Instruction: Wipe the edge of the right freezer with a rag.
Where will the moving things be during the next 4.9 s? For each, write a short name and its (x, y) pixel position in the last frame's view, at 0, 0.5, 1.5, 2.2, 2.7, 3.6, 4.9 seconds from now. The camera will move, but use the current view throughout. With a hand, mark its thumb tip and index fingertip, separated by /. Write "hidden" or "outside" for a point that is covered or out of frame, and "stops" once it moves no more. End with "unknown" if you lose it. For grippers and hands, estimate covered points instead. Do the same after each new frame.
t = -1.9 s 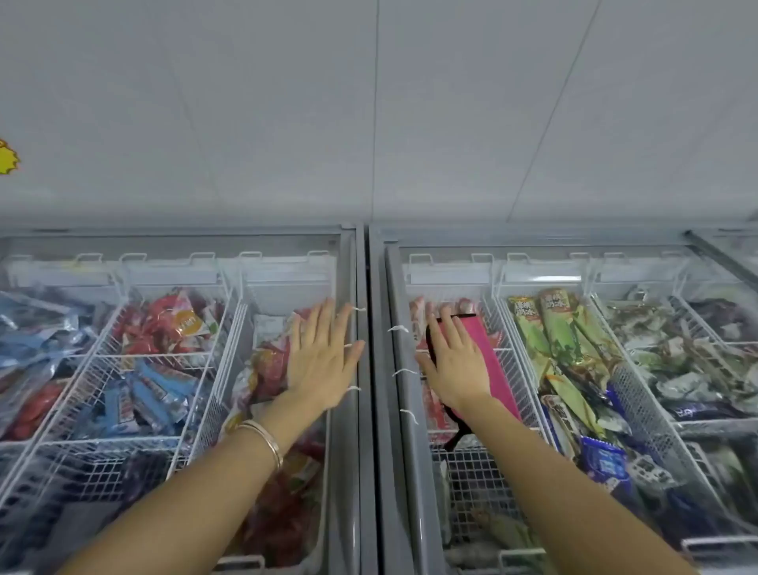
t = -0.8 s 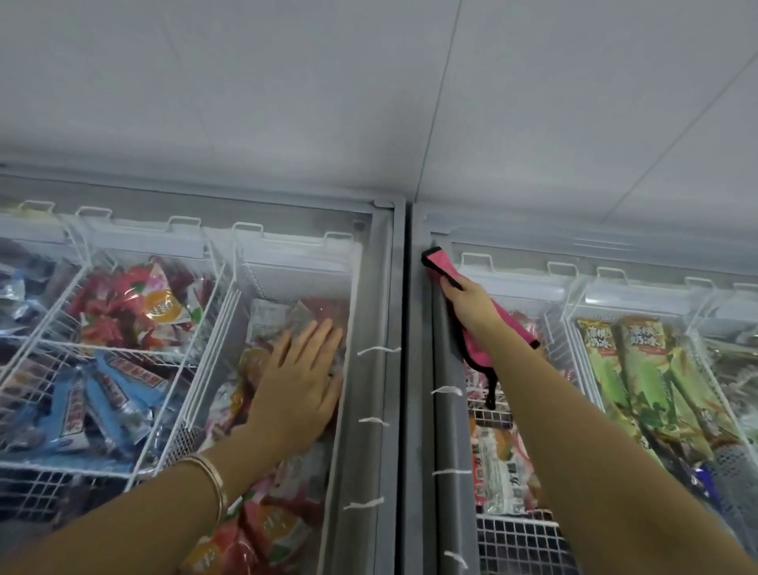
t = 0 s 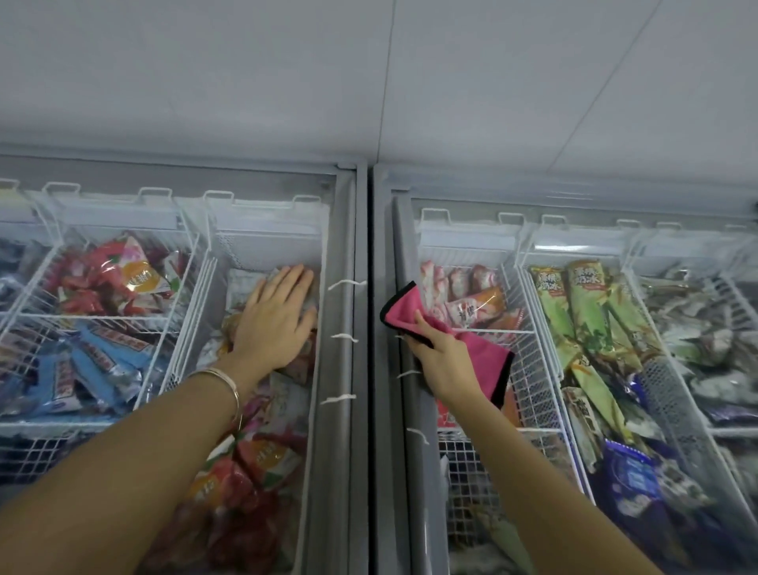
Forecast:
pink rag with black trim: (454, 347) (457, 467) (424, 238) (455, 456) (454, 431) (432, 253) (415, 447)
left hand: (310, 308)/(307, 274) (311, 305)/(305, 272) (311, 305)/(306, 274) (311, 308)/(305, 277) (310, 304)/(304, 272) (313, 305)/(308, 274) (367, 367)/(372, 376)
right hand: (410, 335)/(409, 310) (410, 453)/(417, 427) (400, 211)/(412, 198) (400, 413)/(415, 411) (403, 372)/(416, 371) (406, 225)/(412, 216) (368, 416)/(380, 426)

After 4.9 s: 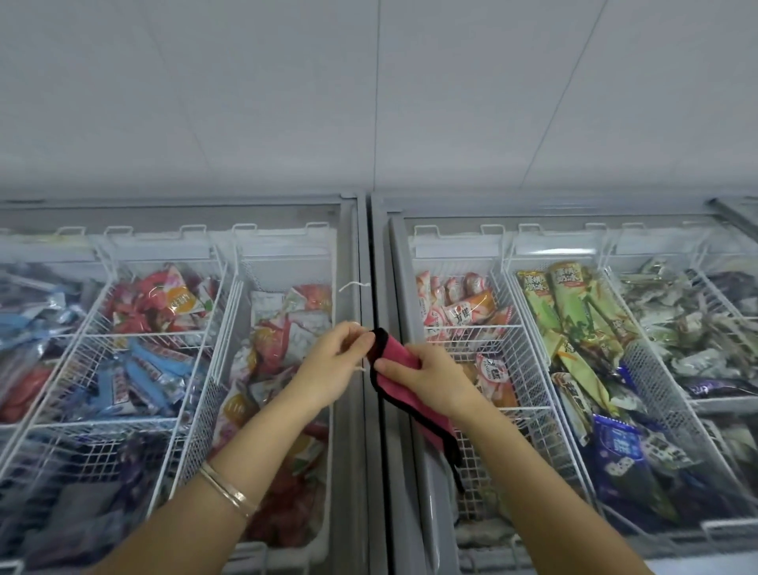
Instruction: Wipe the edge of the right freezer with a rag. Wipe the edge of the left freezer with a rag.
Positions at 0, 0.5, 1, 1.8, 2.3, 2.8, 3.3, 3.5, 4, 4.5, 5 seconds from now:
pink rag with black trim: (411, 389) (368, 431) (373, 424) (374, 326) (372, 261) (374, 309) (385, 416) (385, 409) (371, 277) (372, 276) (382, 394)
left hand: (372, 333)/(376, 341) (301, 339)/(307, 350) (341, 370)/(327, 343) (372, 282)/(350, 279) (354, 226)/(345, 220) (351, 268)/(346, 264) (381, 363)/(345, 338) (371, 364)/(345, 339) (353, 246)/(346, 238) (353, 247)/(346, 236) (358, 358)/(357, 352)
right hand: (374, 366)/(385, 376) (338, 378)/(353, 379) (386, 348)/(382, 332) (420, 291)/(431, 270) (422, 289)/(433, 269) (421, 292)/(431, 271) (423, 292)/(432, 274) (422, 292)/(431, 273) (421, 290)/(432, 270) (420, 292)/(430, 273) (424, 289)/(436, 273)

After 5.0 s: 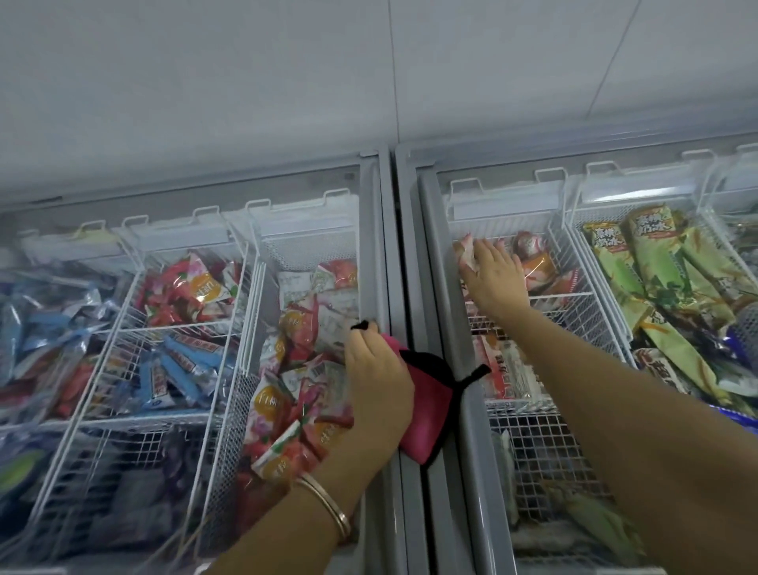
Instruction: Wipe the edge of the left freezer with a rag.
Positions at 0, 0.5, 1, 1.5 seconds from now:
pink rag with black trim: (417, 397) (393, 418) (312, 352) (303, 329)
left hand: (386, 354)/(384, 347) (363, 357)/(363, 357) (300, 334)/(303, 306) (286, 300)/(288, 283)
right hand: (464, 261)/(479, 239) (399, 348)/(381, 306) (333, 321)/(338, 325) (328, 295)/(337, 298)

